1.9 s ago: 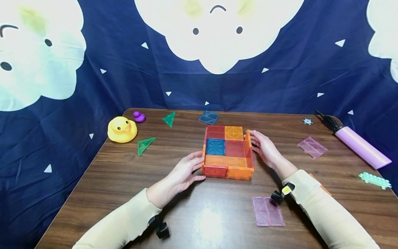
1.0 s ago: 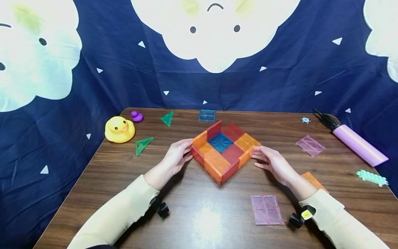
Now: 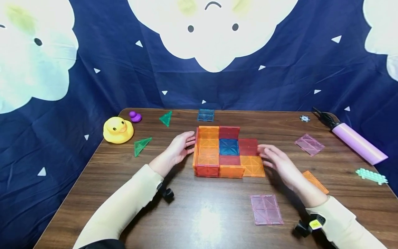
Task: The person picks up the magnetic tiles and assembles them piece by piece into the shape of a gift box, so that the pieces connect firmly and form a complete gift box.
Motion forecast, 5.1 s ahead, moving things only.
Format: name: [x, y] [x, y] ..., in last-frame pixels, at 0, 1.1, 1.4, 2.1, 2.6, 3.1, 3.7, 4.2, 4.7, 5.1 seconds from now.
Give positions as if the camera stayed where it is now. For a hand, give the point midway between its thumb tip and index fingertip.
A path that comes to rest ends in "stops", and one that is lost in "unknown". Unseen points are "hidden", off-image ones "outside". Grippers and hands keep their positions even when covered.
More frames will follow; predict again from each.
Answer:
pink square magnetic tile: [310, 145] [310, 145] [310, 145] [310, 145] [310, 145] [304, 145] [305, 141] [270, 123] [218, 133] [206, 137]
left hand: [190, 133] [193, 146] stops
right hand: [256, 149] [256, 144] [251, 142] [238, 143] [253, 138] [297, 135] [297, 141] [259, 124] [208, 135] [197, 140]

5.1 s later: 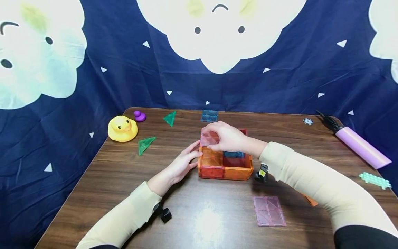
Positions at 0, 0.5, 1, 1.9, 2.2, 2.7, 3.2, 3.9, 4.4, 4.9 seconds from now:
orange square magnetic tile: [311, 200] [311, 200] [310, 192] [309, 187] [308, 185] [297, 173] [260, 139] [235, 136] stops
right hand: [201, 140] [201, 140] [217, 131] [298, 181] [300, 188] [289, 175] [251, 143] [227, 140] stops

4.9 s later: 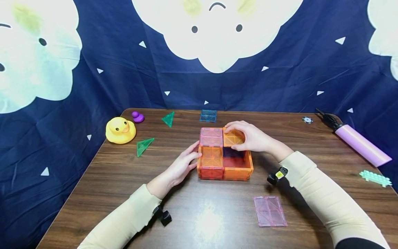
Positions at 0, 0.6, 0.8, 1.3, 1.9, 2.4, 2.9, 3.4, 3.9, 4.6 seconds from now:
blue square magnetic tile: [208, 116] [208, 116] [208, 116] [208, 116] [210, 116] [210, 117] [202, 107] [207, 123] [215, 155] [215, 156]
right hand: [223, 140] [225, 136] [230, 130] [235, 131] stops

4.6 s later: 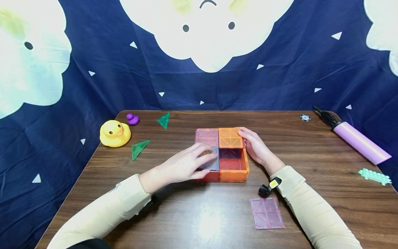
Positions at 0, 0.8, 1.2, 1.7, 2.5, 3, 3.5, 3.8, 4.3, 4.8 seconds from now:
pink square magnetic tile: [267, 213] [267, 213] [267, 213] [270, 213] [257, 214] [253, 212] [246, 180] [239, 161] [236, 159] [234, 159]
left hand: [208, 164] [216, 170] [231, 204] [255, 230] [248, 227] [247, 221] [239, 190] [234, 170] [232, 166] [216, 149]

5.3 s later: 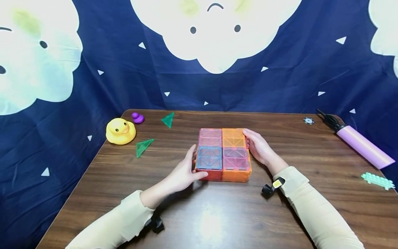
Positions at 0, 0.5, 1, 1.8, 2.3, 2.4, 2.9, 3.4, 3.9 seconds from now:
pink square magnetic tile: [211, 137] [217, 134] [231, 135] [236, 138] [240, 137] stops
orange square magnetic tile: [234, 138] [239, 142] [243, 153] [244, 158] stops
blue square magnetic tile: [209, 158] [208, 152] [209, 142] [212, 140] [217, 137] stops
pink square magnetic tile: [236, 159] [233, 162] [220, 163] [218, 163] [219, 158] stops
green right-angled triangle tile: [143, 147] [143, 147] [143, 147] [143, 147] [143, 147] [143, 147] [149, 143] [149, 143] [163, 145]
left hand: [197, 159] [197, 152] [196, 144] [196, 151] [199, 144] [196, 144] [147, 142] [138, 146] [153, 142]
right hand: [236, 132] [242, 136] [252, 154] [245, 140] [247, 143] stops

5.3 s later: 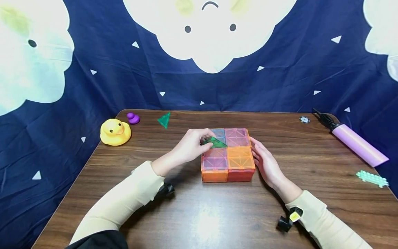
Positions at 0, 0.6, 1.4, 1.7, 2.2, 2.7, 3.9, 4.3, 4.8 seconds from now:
green equilateral triangle tile: [164, 120] [164, 120] [166, 118] [168, 117] [169, 120] [203, 110] [244, 143] stops
left hand: [209, 142] [195, 124] [158, 119] [159, 120] [159, 118] [194, 109] [238, 145] stops

